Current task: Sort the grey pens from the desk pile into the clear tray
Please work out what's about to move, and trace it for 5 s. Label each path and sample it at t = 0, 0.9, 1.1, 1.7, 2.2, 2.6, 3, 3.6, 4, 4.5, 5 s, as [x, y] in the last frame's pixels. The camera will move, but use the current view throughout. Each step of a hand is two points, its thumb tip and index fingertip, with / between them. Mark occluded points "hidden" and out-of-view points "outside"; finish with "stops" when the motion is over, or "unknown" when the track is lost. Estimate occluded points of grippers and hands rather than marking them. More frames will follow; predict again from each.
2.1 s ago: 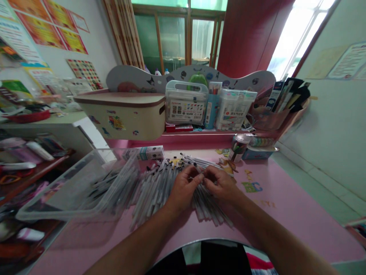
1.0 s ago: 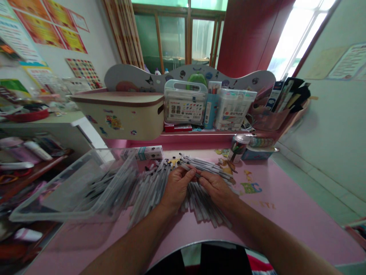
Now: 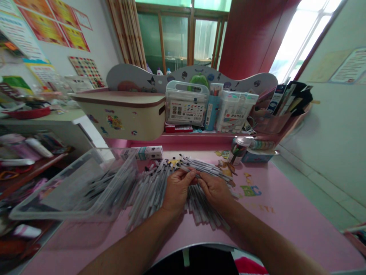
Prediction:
grey pen: [197, 175] [196, 176] [197, 176] [196, 176] [197, 177] [186, 167] [185, 192] [189, 173] stops
left hand: [196, 171]/[196, 171] [196, 172]/[196, 175] [197, 173]/[197, 175] [196, 172]/[196, 173] [196, 174]/[197, 175] [185, 163]/[183, 160] [197, 184]/[199, 178] [196, 173]/[198, 171] [191, 167]/[192, 169] stops
right hand: [197, 180]/[191, 174] [199, 181]/[193, 181] [200, 182]/[200, 190] [196, 182]/[189, 182] [197, 182]/[188, 183] [205, 176]/[199, 176] [206, 171]/[208, 182] [208, 167]/[210, 179] [207, 173]/[208, 172] [209, 166]/[208, 177] [206, 172]/[206, 174]

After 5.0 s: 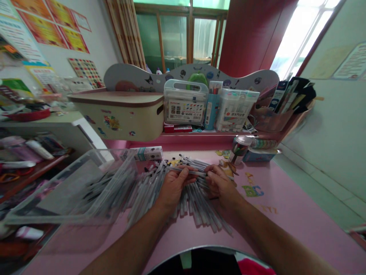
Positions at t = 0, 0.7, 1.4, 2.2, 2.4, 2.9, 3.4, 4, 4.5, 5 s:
grey pen: [188, 172] [187, 171] [187, 171] [165, 164] [156, 159] [187, 185] [198, 193] [180, 174] hidden hidden
left hand: [190, 167]/[193, 170] [190, 167]/[192, 169] [189, 167]/[192, 170] [162, 157]/[168, 158] [159, 156]/[163, 155] [184, 167]/[188, 173] [194, 176]/[200, 173] [184, 165]/[187, 169] unknown
right hand: [206, 173]/[207, 174] [205, 175]/[206, 176] [204, 173]/[206, 181] [207, 183]/[212, 187] [210, 176]/[217, 182] [210, 185]/[207, 175] [202, 184]/[193, 171] [218, 168]/[213, 158] [214, 169]/[210, 167] [214, 177]/[213, 176]

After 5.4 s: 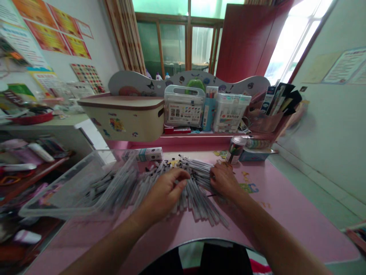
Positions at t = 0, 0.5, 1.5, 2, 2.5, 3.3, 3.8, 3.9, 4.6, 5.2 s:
grey pen: hidden [195, 177] [193, 178] [193, 178] [193, 178] [181, 190] [182, 180] [185, 174] stops
left hand: [186, 181]/[191, 180] [196, 172]/[196, 173] [191, 172]/[191, 176] [192, 174]/[192, 177] [192, 175]/[192, 177] [187, 171]/[185, 165] [193, 181]/[194, 175] [192, 179]/[194, 170] [185, 168]/[189, 171] [185, 168]/[187, 171]
right hand: [214, 176]/[212, 177] [201, 181]/[197, 180] [196, 183]/[194, 189] [195, 183]/[197, 191] [195, 183]/[199, 193] [199, 173]/[200, 180] [202, 171]/[206, 181] [203, 169]/[206, 180] [200, 172]/[204, 180] [200, 174]/[201, 175]

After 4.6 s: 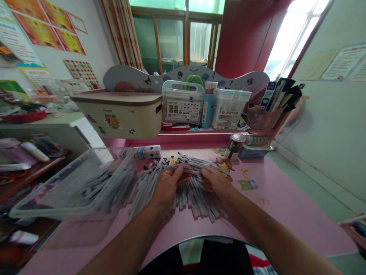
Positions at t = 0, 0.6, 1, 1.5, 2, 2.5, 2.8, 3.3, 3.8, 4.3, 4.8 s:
grey pen: [184, 170] [184, 170] [184, 170] [174, 165] [152, 163] [182, 187] [191, 193] [191, 192] [172, 169] hidden hidden
left hand: [185, 165]/[188, 168] [184, 165]/[187, 168] [184, 165]/[187, 168] [176, 161]/[180, 165] [156, 156]/[160, 157] [182, 167]/[183, 175] [191, 176]/[196, 173] [191, 176]/[196, 172] [178, 164]/[179, 165] unknown
right hand: [199, 170]/[203, 177] [200, 171]/[200, 172] [200, 168]/[200, 174] [206, 178]/[206, 172] [207, 168]/[214, 173] [202, 184]/[198, 175] [200, 177]/[194, 169] [197, 179]/[189, 167] [217, 158]/[214, 153] [212, 167]/[209, 167] [209, 170]/[208, 170]

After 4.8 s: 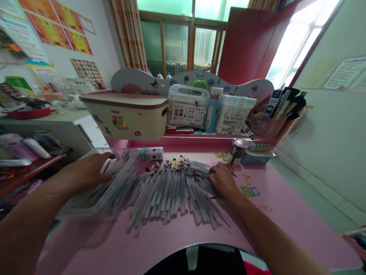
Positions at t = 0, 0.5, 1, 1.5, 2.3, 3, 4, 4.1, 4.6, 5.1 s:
grey pen: hidden hidden [198, 173] [198, 178] [197, 178] [191, 171] stops
left hand: [110, 172]/[112, 158] [171, 168]/[174, 164] [198, 169]/[199, 168] [198, 174]/[199, 176] [198, 173]/[199, 174] [193, 170]/[194, 170] stops
right hand: [211, 174]/[210, 174] [211, 175]/[208, 175] [203, 176]/[199, 180] [200, 184]/[191, 182] [197, 182]/[196, 188] [197, 184]/[196, 186] [204, 174]/[209, 178] [205, 176]/[206, 173] [205, 174]/[205, 174] [206, 170]/[205, 180]

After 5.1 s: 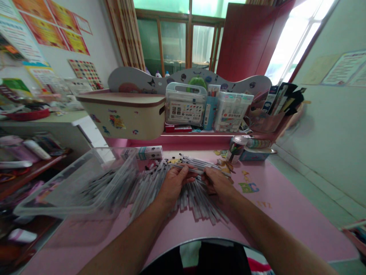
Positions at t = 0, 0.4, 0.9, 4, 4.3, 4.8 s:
grey pen: [188, 170] [182, 166] [166, 161] hidden hidden hidden
left hand: [190, 165]/[192, 168] [183, 162]/[186, 165] [167, 155]/[172, 158] unknown
right hand: [205, 167]/[203, 177] [206, 176]/[209, 173] [202, 175]/[208, 180] [204, 192]/[206, 193] [197, 202]/[204, 200] [201, 190]/[199, 187]

